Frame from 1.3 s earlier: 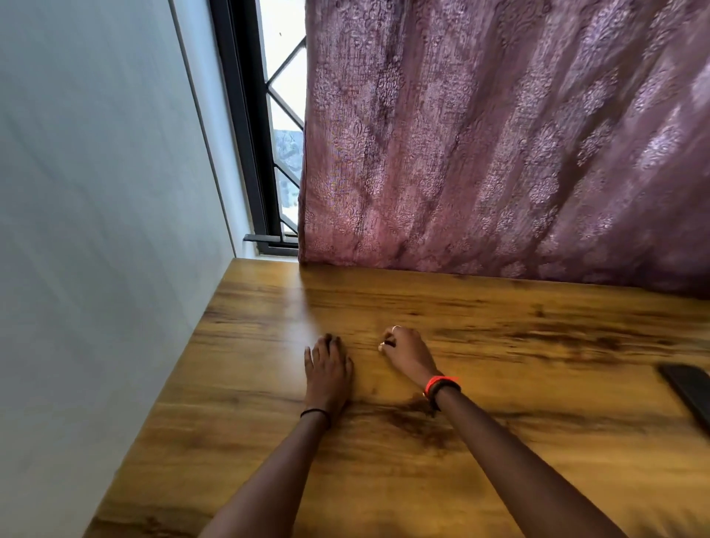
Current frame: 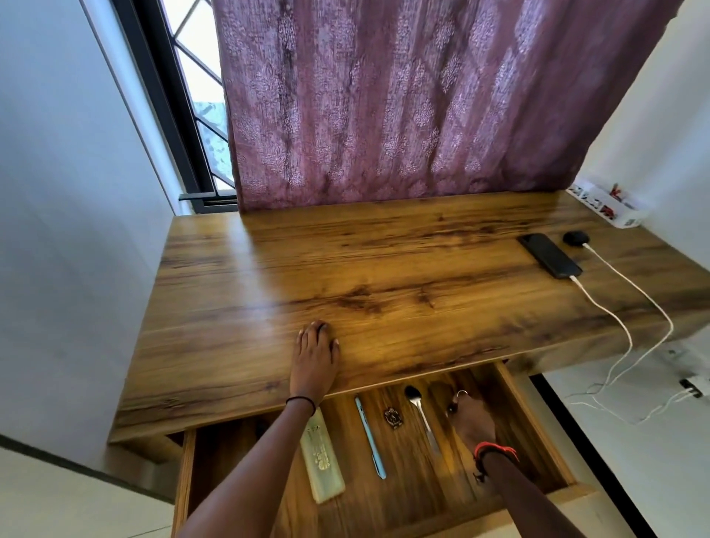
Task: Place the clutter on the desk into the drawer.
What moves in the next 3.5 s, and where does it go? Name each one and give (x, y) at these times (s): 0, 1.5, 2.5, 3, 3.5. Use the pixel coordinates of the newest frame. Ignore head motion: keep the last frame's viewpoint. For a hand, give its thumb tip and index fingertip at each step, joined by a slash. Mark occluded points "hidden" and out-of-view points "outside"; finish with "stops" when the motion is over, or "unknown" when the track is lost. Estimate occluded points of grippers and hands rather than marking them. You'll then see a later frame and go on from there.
small round dark metal trinket: (453, 407) outside outside hidden hidden
wooden desk drawer: (366, 466) (358, 483) (358, 450) (355, 423) (361, 398)
left hand: (335, 341)/(326, 330) outside (362, 485)/(362, 496) (327, 471)/(336, 452) (330, 432)/(336, 417)
right hand: (451, 409)/(452, 406) (424, 519)/(427, 505) (433, 474)/(432, 479) (436, 437)/(432, 424) (427, 403)/(422, 387)

